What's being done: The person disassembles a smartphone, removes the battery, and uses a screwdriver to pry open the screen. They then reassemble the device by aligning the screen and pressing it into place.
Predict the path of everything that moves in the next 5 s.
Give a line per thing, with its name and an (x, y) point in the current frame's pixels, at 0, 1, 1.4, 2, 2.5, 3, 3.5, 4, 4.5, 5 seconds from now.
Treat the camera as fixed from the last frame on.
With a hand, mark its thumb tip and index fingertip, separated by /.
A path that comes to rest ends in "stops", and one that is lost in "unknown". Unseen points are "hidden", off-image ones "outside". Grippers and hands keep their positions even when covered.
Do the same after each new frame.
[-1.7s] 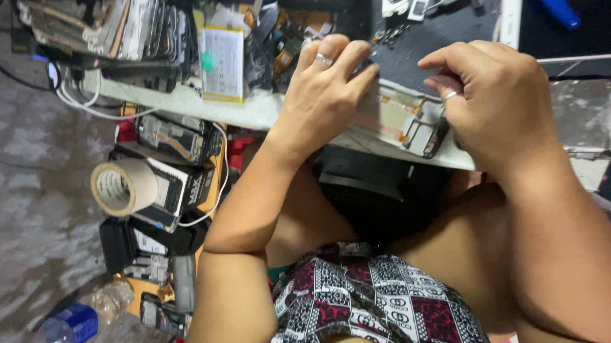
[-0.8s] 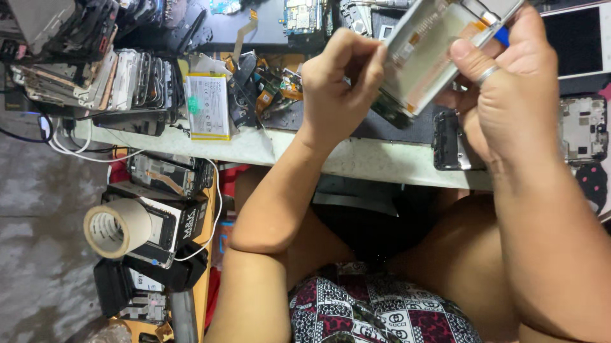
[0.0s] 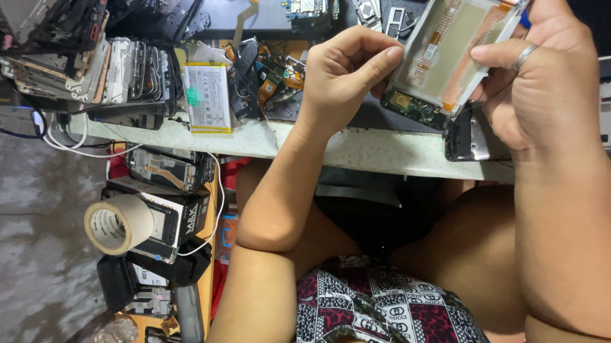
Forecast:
opened smartphone chassis with green circuit board and orange flex cables: (456, 50) (447, 46) (444, 46) (427, 45) (454, 44) (470, 39) (455, 36) (434, 29) (418, 27) (446, 27)
left hand: (395, 54)/(400, 54) (411, 54)/(386, 62) (408, 51)/(386, 62) (404, 76)/(391, 81) (431, 73)/(411, 56) (428, 70)/(416, 48) (415, 64)/(400, 71) (407, 62)/(393, 68) (409, 80)/(399, 83) (432, 73)/(422, 69)
right hand: (478, 47)/outside (437, 59)/outside (435, 67)/(483, 11) (419, 64)/outside (443, 53)/outside (463, 62)/outside (443, 61)/(486, 18) (436, 59)/(467, 29) (423, 46)/(450, 24) (432, 43)/(467, 11)

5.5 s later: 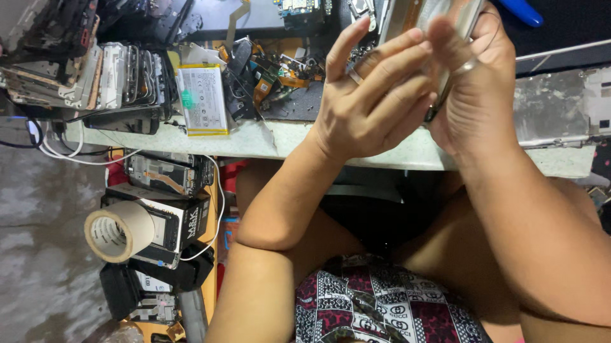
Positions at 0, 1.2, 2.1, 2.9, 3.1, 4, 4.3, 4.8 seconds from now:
opened smartphone chassis with green circuit board and orange flex cables: (428, 29) (410, 45) (427, 40) (453, 30) (449, 32) (388, 28) (369, 23) (366, 29)
left hand: (431, 93)/(423, 83) (382, 41)/(377, 34) (393, 79)/(380, 92) (413, 115)/(405, 138) (346, 95)/(331, 72) (350, 38)/(354, 40) (339, 35)/(341, 33) (345, 42)/outside
right hand: (451, 13)/outside (405, 58)/(412, 30) (432, 26)/(441, 2) (432, 44)/outside (444, 61)/outside (391, 63)/(390, 63) (362, 113)/(383, 57) (372, 109)/(382, 69)

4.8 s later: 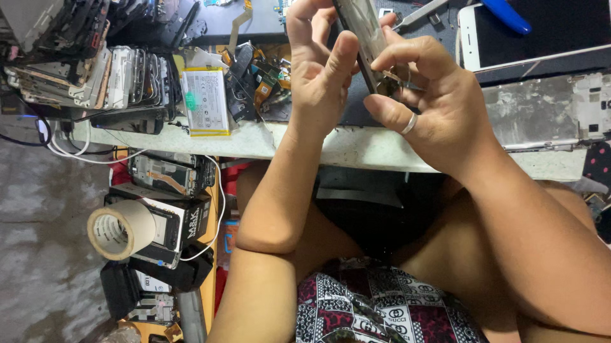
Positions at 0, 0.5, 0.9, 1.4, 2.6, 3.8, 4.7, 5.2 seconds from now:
opened smartphone chassis with green circuit board and orange flex cables: (366, 33) (360, 35) (354, 33) (354, 29) (401, 39) (387, 53) (382, 66) (385, 123)
left hand: (346, 46)/(330, 5) (342, 47)/outside (347, 51)/outside (351, 61)/outside (374, 40)/(346, 3) (346, 33)/(351, 12) (351, 36)/(360, 30) (388, 85)/(391, 79)
right hand: (372, 110)/(381, 71) (373, 102)/(375, 70) (380, 100)/(383, 65) (383, 100)/(387, 72) (466, 19)/(399, 25) (428, 60)/(459, 25) (418, 93)/(439, 16) (408, 154)/(362, 77)

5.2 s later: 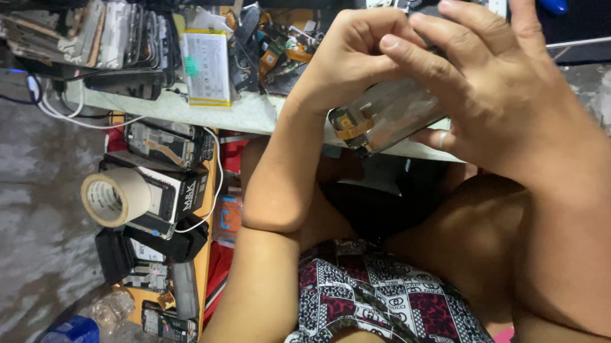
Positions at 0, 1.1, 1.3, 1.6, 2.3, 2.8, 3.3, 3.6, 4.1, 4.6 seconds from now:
opened smartphone chassis with green circuit board and orange flex cables: (406, 100) (481, 47) (452, 58) (440, 67) (444, 63) (432, 75) (427, 73) (425, 75) (432, 81) (419, 80)
left hand: (414, 58)/(417, 52) (318, 128)/(325, 110) (323, 115)/(312, 101) (360, 121)/(340, 101) (339, 113)/(344, 92) (314, 60)/(326, 32) (321, 114)/(318, 105) (333, 118)/(324, 101) (342, 107)/(335, 111) (319, 56)/(322, 47)
right hand: (427, 136)/(388, 45) (459, 98)/(515, 24) (443, 112)/(491, 33) (429, 113)/(470, 24) (429, 110)/(477, 27) (414, 117)/(453, 25) (413, 123)/(451, 22) (407, 127)/(444, 24) (409, 129)/(448, 26) (404, 126)/(438, 28)

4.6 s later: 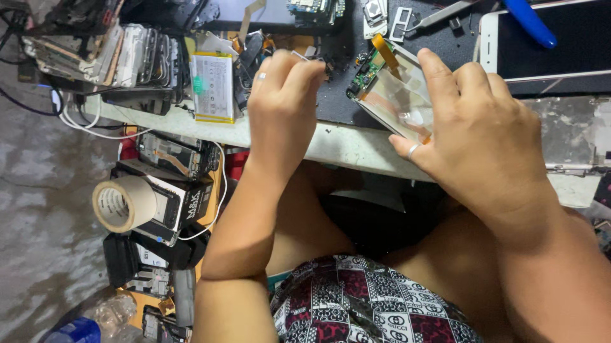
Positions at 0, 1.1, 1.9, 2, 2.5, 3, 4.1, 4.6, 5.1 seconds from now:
opened smartphone chassis with green circuit board and orange flex cables: (411, 100) (405, 100) (400, 108) (394, 111) (376, 124) (375, 122) (390, 127) (384, 123) (375, 123)
left hand: (316, 75)/(318, 66) (319, 137)/(325, 135) (305, 57)/(320, 48) (314, 48)/(318, 46) (317, 37)/(324, 29) (329, 35)/(326, 32) unknown
right hand: (396, 143)/(428, 52) (391, 145)/(420, 52) (390, 150)/(412, 62) (385, 153)/(405, 66) (370, 156)/(374, 87) (354, 130)/(355, 116) (355, 127)/(365, 114) (348, 136)/(356, 123) (350, 132)/(353, 116)

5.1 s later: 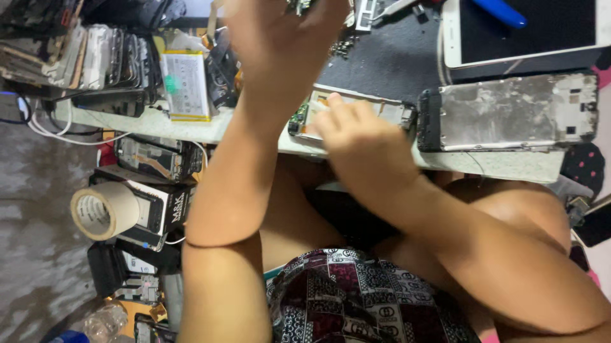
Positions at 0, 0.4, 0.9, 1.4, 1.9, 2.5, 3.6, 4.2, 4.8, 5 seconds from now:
opened smartphone chassis with green circuit board and orange flex cables: (351, 122) (346, 124) (352, 120) (356, 115) (357, 111) (356, 110) (356, 115) (356, 115) (358, 110) (359, 110)
slim silver metal pry tool: hidden (235, 124) (265, 155) (277, 172) (271, 169) (279, 171) (265, 168) stops
left hand: (314, 1)/outside (263, 114)/(245, 105) (292, 128)/(281, 122) (298, 147)/(291, 142) (294, 148)/(288, 141) (294, 150)/(295, 146) (292, 152)/(286, 145) (291, 151)/(286, 143) (294, 144)/(290, 142) (295, 141)/(289, 141)
right hand: (328, 132)/(330, 117) (345, 120)/(334, 104) (343, 145)/(329, 119) (337, 145)/(331, 113) (336, 142)/(334, 110) (338, 143)/(334, 112) (506, 162)/(495, 160) (488, 139)/(480, 117) (343, 136)/(319, 118) (341, 137)/(322, 120)

